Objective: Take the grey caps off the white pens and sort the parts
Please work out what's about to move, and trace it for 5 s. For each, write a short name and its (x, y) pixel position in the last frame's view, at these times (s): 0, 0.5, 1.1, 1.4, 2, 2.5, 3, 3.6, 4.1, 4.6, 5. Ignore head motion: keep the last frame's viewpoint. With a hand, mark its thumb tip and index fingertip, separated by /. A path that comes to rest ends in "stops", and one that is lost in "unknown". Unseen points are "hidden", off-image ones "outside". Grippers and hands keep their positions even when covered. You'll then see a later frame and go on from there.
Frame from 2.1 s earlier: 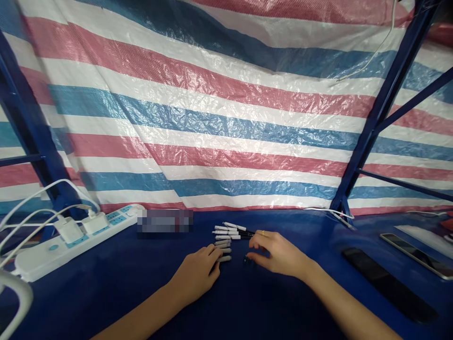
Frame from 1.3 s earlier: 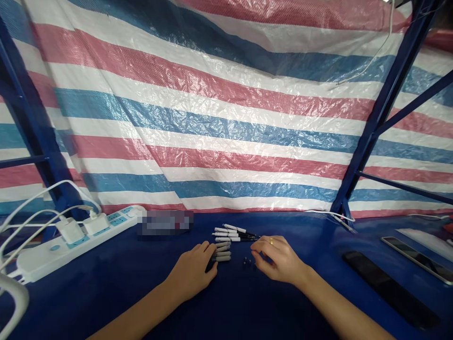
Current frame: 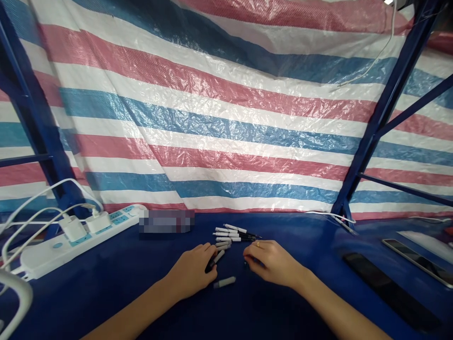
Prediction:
grey pen cap: (225, 282) (229, 284) (228, 278) (230, 284) (221, 258) stops
grey pen cap: (219, 256) (227, 260) (229, 266) (226, 262) (220, 257) (216, 253) (221, 251) stops
left hand: (212, 266)/(216, 262) (218, 266)/(223, 264) (232, 270)/(236, 270) (233, 274)/(239, 274) (222, 264)/(227, 251) (213, 261)/(214, 255) (215, 257)/(217, 253) (218, 257)/(219, 251) (219, 256)/(216, 248) stops
right hand: (249, 259)/(245, 260) (234, 292)/(232, 289) (234, 275)/(231, 277) (232, 278)/(235, 279) (246, 255)/(244, 256) (265, 256)/(257, 255) (256, 271)/(246, 258) (253, 272)/(244, 260) (256, 247)/(251, 241) (255, 245)/(251, 243) (255, 244)/(252, 246)

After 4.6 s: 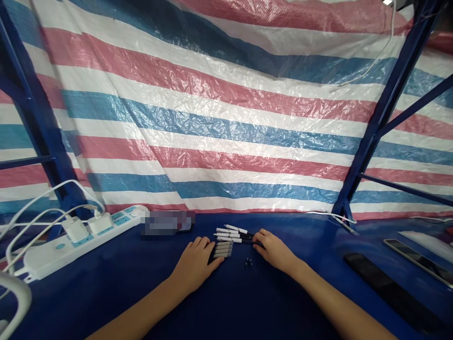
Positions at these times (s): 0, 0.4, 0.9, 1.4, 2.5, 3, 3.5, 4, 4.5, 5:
left hand: (222, 255)/(217, 248) (220, 257)/(215, 249) (221, 258)/(220, 246) (221, 258)/(220, 240) (222, 259)/(216, 236) (222, 259)/(219, 236) (223, 259)/(219, 236) (222, 259)/(215, 239) (222, 259)/(216, 242) (218, 258)/(214, 258)
right hand: (256, 245)/(252, 243) (255, 244)/(253, 246) (253, 243)/(250, 243) (257, 232)/(254, 231) (261, 236)/(260, 235) (258, 237)/(259, 236) (254, 234)/(254, 233) (253, 233)/(253, 231) (256, 238)/(254, 236) (261, 272)/(257, 262)

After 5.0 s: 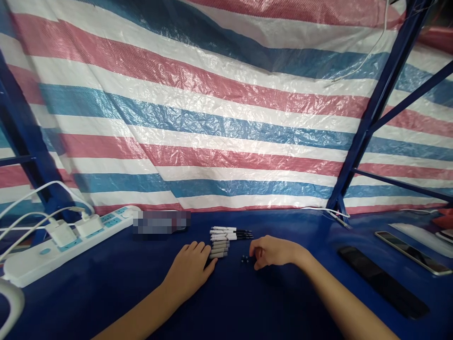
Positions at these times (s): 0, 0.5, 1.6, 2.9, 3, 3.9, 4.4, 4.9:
left hand: (214, 258)/(210, 258) (216, 255)/(208, 259) (214, 257)/(208, 260) (215, 258)/(207, 268) (215, 259)/(207, 271) (217, 261)/(220, 257) (216, 262)/(220, 256) (217, 263)/(220, 260)
right hand: (257, 270)/(253, 260) (247, 275)/(244, 260) (241, 270)/(240, 263) (247, 245)/(252, 247) (245, 252)/(249, 252) (253, 260)/(249, 261) (252, 262)/(249, 262) (252, 264)/(249, 263)

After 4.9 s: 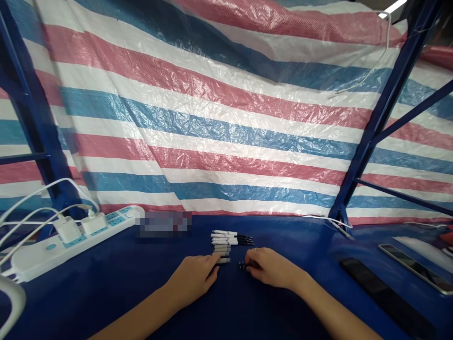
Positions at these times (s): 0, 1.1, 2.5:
grey pen cap: (224, 261) (224, 262) (230, 285)
left hand: (217, 267)/(220, 264) (216, 267)/(217, 269) (227, 284)/(227, 285)

